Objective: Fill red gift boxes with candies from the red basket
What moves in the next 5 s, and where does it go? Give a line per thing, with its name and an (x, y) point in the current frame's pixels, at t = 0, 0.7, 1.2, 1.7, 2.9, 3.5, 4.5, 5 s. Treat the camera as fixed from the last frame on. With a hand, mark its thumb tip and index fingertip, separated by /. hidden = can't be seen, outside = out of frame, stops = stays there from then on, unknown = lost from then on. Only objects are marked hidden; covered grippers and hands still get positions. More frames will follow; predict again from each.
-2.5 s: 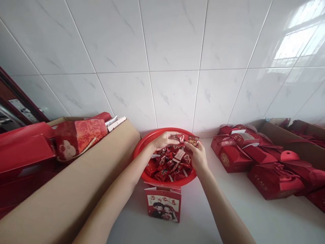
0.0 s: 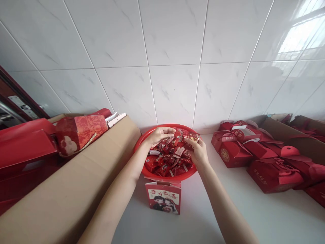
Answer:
red gift box with cartoon wedding couple: (164, 197) (164, 197) (164, 197) (164, 197) (164, 197) (164, 197) (171, 200) (177, 198)
handful of red wrapped candies: (190, 139) (189, 138) (191, 140) (191, 139) (183, 138) (183, 148) (180, 161) (177, 178)
left hand: (175, 137)/(176, 133) (178, 138)/(179, 138) (174, 151)/(174, 148) (170, 152)/(173, 149) (164, 152)/(165, 145) (156, 187)/(160, 188) (163, 191)/(167, 181) (164, 207)/(175, 177)
right hand: (184, 138)/(188, 136) (183, 139)/(186, 137) (186, 137)/(190, 136) (185, 138)/(189, 137) (182, 140)/(185, 135) (179, 157)/(180, 147) (178, 168)/(175, 159) (179, 182)/(169, 179)

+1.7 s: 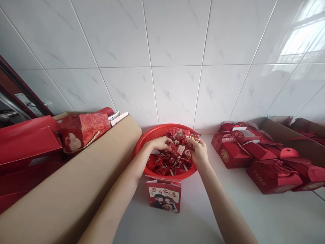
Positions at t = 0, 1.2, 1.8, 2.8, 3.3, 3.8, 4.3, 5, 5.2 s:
red gift box with cartoon wedding couple: (165, 195) (165, 195) (165, 195) (171, 198) (177, 196) (177, 199) stops
handful of red wrapped candies: (191, 139) (184, 137) (184, 147) (181, 159) (177, 176) (178, 176) (175, 181) (180, 173) (179, 171)
left hand: (171, 152)/(173, 149) (165, 151)/(167, 144) (156, 184)/(160, 186) (164, 188)/(168, 179) (165, 204)/(175, 176) (164, 202)/(175, 172) (163, 201)/(175, 178) (163, 202)/(175, 174) (164, 203)/(174, 181)
right hand: (186, 138)/(190, 137) (183, 139)/(186, 135) (180, 155)/(181, 146) (179, 166)/(176, 157) (180, 180)/(170, 177) (179, 177)/(171, 176) (177, 180)/(170, 180) (180, 176)/(172, 176) (176, 180)/(172, 171)

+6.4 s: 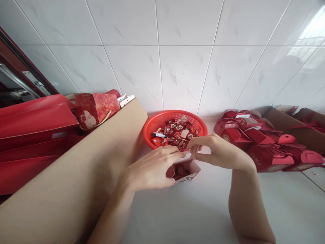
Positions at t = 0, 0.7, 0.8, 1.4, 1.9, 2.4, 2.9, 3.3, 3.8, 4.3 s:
red gift box with cartoon wedding couple: (184, 170) (181, 169) (181, 168) (175, 151) (175, 153) (175, 150) stops
left hand: (177, 175)/(193, 159) (175, 158)/(180, 149) (171, 155)/(180, 145) (175, 136)/(175, 126) (172, 133)/(172, 128) (172, 129)/(171, 124) (175, 130)/(173, 124) (176, 131)/(169, 122) stops
right hand: (191, 154)/(186, 153) (190, 151)/(188, 152) (190, 150)/(191, 153) (191, 129)/(190, 131) (192, 131)/(184, 124) (198, 133)/(188, 130) (196, 129)/(192, 134) (193, 127)/(193, 139) (191, 127)/(193, 140) (191, 129)/(186, 129)

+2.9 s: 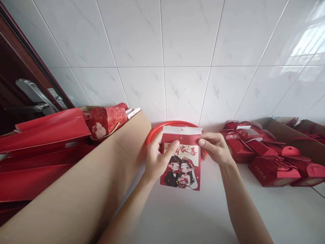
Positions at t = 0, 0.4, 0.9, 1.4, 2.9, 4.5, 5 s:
left hand: (179, 141)/(176, 136) (179, 142)/(173, 134) (177, 140)/(171, 136) (178, 141)/(171, 134) (173, 140)/(171, 131) (178, 145)/(178, 144) (178, 148)/(179, 147)
right hand: (198, 141)/(194, 145) (195, 138)/(196, 150) (193, 139)/(195, 150) (193, 140)/(189, 140) (195, 140)/(191, 137) unknown

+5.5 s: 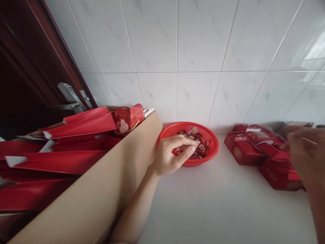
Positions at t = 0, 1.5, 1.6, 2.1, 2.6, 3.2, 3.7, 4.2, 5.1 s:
red gift box with oval handle slot: (84, 126) (179, 140) (184, 145) (179, 182) (176, 179) stops
left hand: (194, 148)/(198, 149) (157, 130)/(156, 119) (173, 136)/(168, 124) (180, 157)/(181, 162) (182, 161)/(173, 166) (183, 155)/(184, 156) (184, 142)/(185, 139) (189, 137)/(186, 135) (189, 140)/(188, 136)
right hand: (283, 132)/(293, 139) (183, 185)/(187, 154) (182, 195)/(187, 166) (188, 193)/(189, 177) (188, 180)/(186, 171) (204, 139)/(201, 138) (192, 134)/(190, 133) (198, 138)/(196, 139) (207, 141)/(200, 139)

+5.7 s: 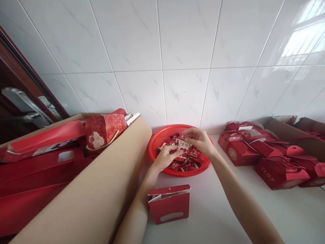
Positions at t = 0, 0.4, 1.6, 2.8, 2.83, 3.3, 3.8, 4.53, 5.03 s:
left hand: (185, 151)/(186, 153) (185, 149)/(183, 155) (184, 148)/(181, 152) (178, 142)/(177, 149) (177, 141)/(177, 149) (174, 138)/(177, 142) (174, 140)/(174, 142) (177, 142)/(175, 146) (181, 144)/(178, 148)
right hand: (184, 139)/(183, 135) (182, 143)/(185, 147) (183, 143)/(182, 143) (187, 140)/(187, 139) (187, 140)/(187, 139) (183, 149)/(181, 146) (197, 157)/(191, 153) (193, 137)/(190, 136) (185, 140)/(182, 139)

